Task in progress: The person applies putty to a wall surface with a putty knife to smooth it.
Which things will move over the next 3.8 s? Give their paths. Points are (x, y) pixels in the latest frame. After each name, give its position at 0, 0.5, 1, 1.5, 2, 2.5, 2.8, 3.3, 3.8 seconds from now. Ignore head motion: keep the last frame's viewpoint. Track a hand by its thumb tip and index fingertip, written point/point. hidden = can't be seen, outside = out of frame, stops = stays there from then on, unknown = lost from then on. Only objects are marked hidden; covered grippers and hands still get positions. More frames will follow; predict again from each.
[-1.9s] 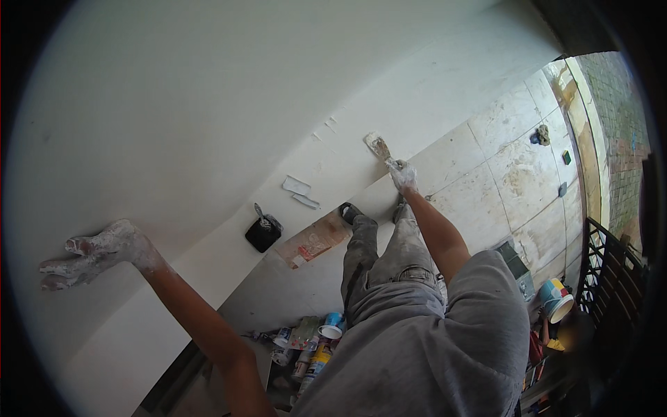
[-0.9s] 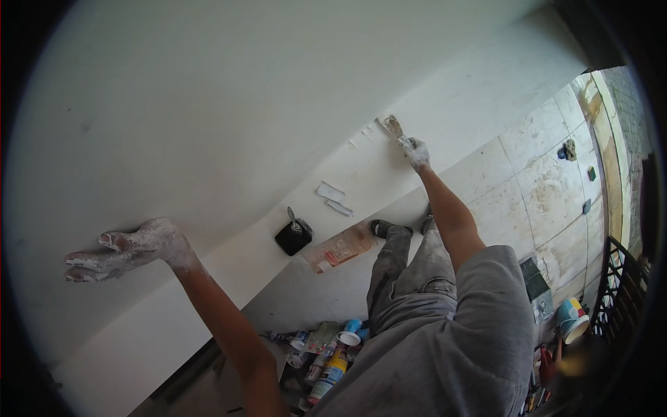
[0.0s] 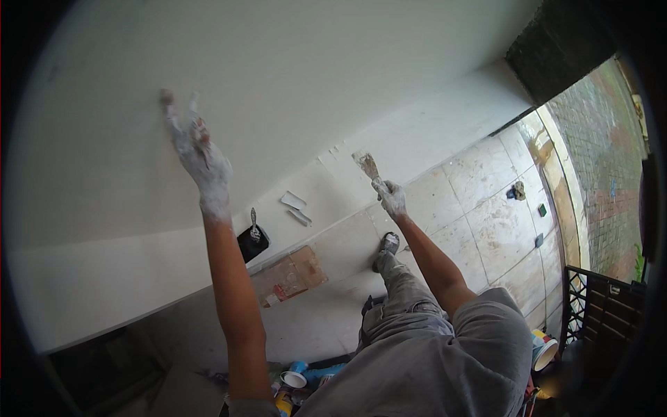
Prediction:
metal putty knife: (370, 169) (353, 254) (289, 327) (234, 329) (225, 308) (236, 342) (291, 361) (354, 323) (341, 261)
left hand: (199, 130)/(195, 102) (328, 359)/(341, 356) (317, 378)/(323, 369) (293, 391)/(297, 385) (265, 397)/(268, 391) (225, 365)/(230, 361) (229, 347)/(235, 344) (263, 332)/(268, 328) (234, 251)/(238, 249)
right hand: (373, 183)/(377, 189) (364, 265)/(372, 266) (301, 333)/(311, 330) (236, 333)/(248, 331) (220, 309)/(232, 311) (239, 351)/(249, 350) (290, 371)/(295, 369) (345, 332)/(343, 329) (340, 274)/(349, 271)

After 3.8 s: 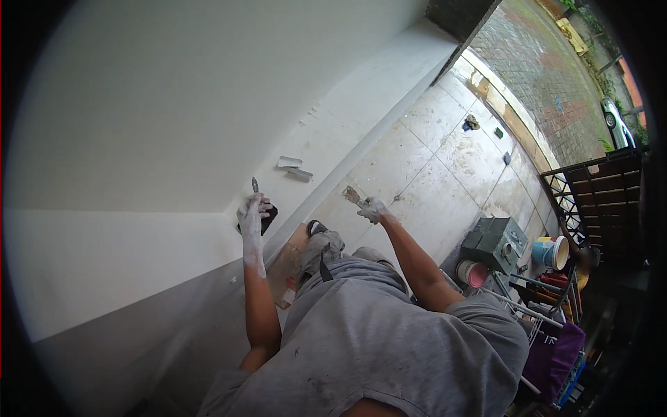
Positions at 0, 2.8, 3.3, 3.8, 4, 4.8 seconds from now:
metal putty knife: (354, 198) (320, 132) (336, 132) (327, 125) (329, 125) (337, 118)
right hand: (357, 210)/(364, 207) (326, 135)/(329, 141) (342, 136)/(345, 143) (334, 129)/(338, 134) (333, 128)/(336, 134) (345, 123)/(351, 132)

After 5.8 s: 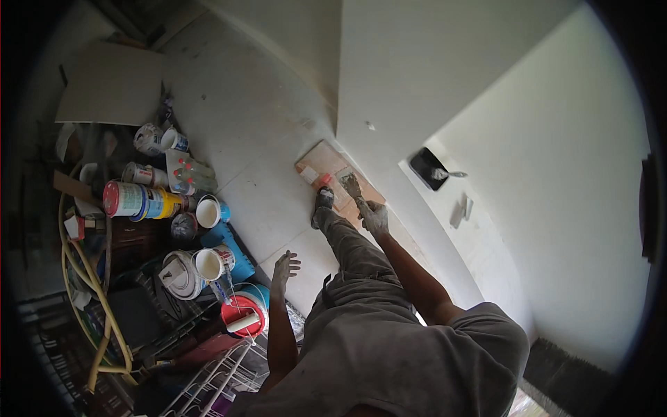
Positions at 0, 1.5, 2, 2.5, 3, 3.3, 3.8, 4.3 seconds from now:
metal putty knife: (352, 188) (267, 55) (268, 52) (267, 51) (262, 44) (268, 51) (275, 71) (274, 86)
left hand: (287, 250)/(296, 254) (258, 38)/(261, 39) (266, 38)/(271, 33) (264, 35)/(270, 32) (260, 28)/(266, 25) (267, 33)/(273, 32) (281, 59)/(287, 62) (276, 72)/(280, 75)
right hand: (360, 199)/(360, 210) (250, 69)/(263, 71) (251, 67)/(267, 71) (251, 66)/(266, 69) (246, 60)/(260, 62) (252, 66)/(263, 70) (260, 84)/(269, 92) (261, 98)/(272, 107)

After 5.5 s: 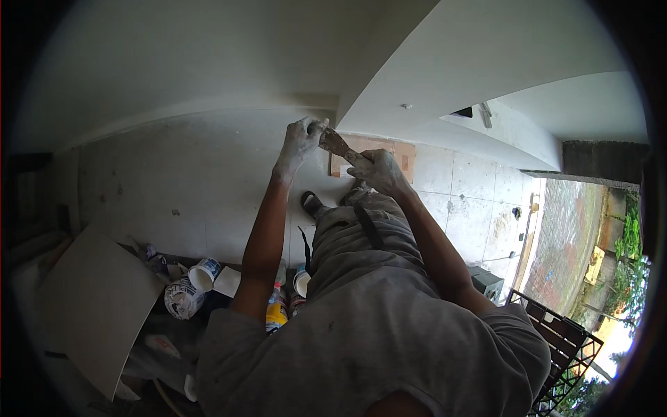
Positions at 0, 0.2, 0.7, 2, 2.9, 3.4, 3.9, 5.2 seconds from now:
metal putty knife: (338, 146) (338, 141) (339, 133) (341, 131) (366, 159) (426, 167) (495, 207) (524, 161)
left hand: (320, 119)/(318, 127) (319, 112)/(317, 118) (321, 108)/(324, 117) (327, 117)/(330, 117) (355, 146)/(358, 131) (387, 139)/(387, 135) (497, 184)/(491, 185) (473, 129)/(472, 133)
right hand: (350, 171)/(360, 166) (349, 166)/(356, 161) (347, 159)/(355, 155) (350, 158)/(360, 155) (382, 180)/(387, 164) (429, 203)/(437, 194) (491, 233)/(494, 224) (525, 166)/(522, 169)

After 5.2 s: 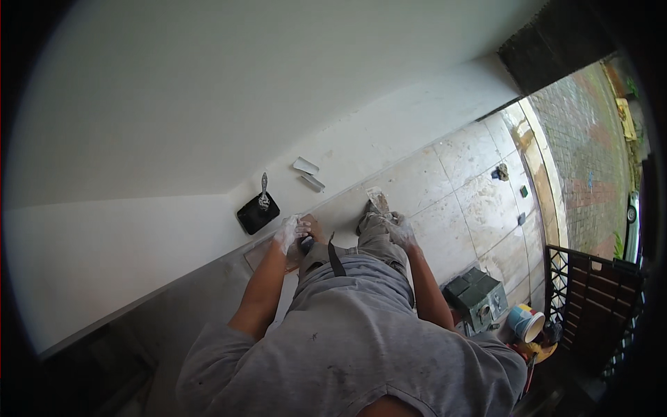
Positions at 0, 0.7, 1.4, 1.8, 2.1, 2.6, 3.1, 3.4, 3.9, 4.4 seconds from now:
metal putty knife: (381, 205) (386, 160) (410, 184) (432, 238) (433, 246) (426, 193) (403, 183) (413, 202) (403, 203) (430, 196)
black putty tray with small spatula: (257, 213) (257, 213) (257, 213) (257, 213) (257, 213) (257, 213) (262, 213) (263, 211) (255, 213) (287, 201)
pair of flat scraper blades: (307, 172) (307, 172) (311, 172) (410, 154) (478, 71) stops
left hand: (296, 214)/(301, 217) (287, 231)/(293, 228) (314, 174)/(313, 180) (416, 144)/(418, 151) (472, 76)/(467, 93) (286, 220)/(293, 224) (270, 217)/(279, 219) (272, 217)/(276, 219) (266, 220)/(265, 219) (292, 214)/(290, 209)
right hand: (382, 217)/(385, 219) (393, 170)/(396, 169) (414, 187)/(419, 190) (431, 243)/(430, 251) (432, 250)/(428, 257) (427, 198)/(427, 205) (408, 189)/(414, 193) (418, 209)/(421, 214) (408, 211)/(412, 216) (434, 199)/(437, 205)

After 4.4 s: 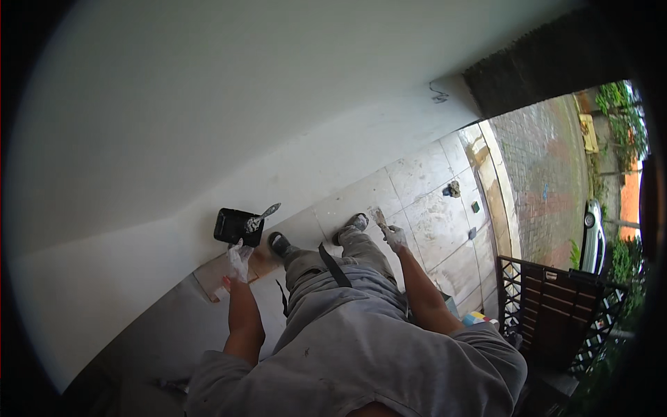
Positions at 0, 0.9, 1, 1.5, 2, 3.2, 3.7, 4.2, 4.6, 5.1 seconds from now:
metal putty knife: (380, 220) (459, 223) (465, 223) (479, 205) (489, 145) (361, 159) (271, 200) (357, 151) (278, 180) (365, 119)
black putty tray with small spatula: (239, 227) (447, 119) (448, 118) (459, 103) (457, 95) stops
left hand: (244, 238)/(242, 232) (436, 132)/(435, 130) (438, 130)/(437, 129) (448, 112)/(447, 113) (446, 143)/(439, 144) (400, 229)/(396, 229) (348, 270)/(345, 267) (306, 283)/(305, 280) (334, 248)/(332, 247) (330, 256)/(329, 256)
right hand: (385, 223)/(387, 229) (455, 229)/(454, 233) (459, 229)/(458, 233) (480, 210)/(477, 214) (489, 153)/(489, 154) (367, 158)/(369, 154) (280, 200)/(284, 189) (361, 151)/(370, 148) (290, 174)/(298, 169) (370, 117)/(379, 118)

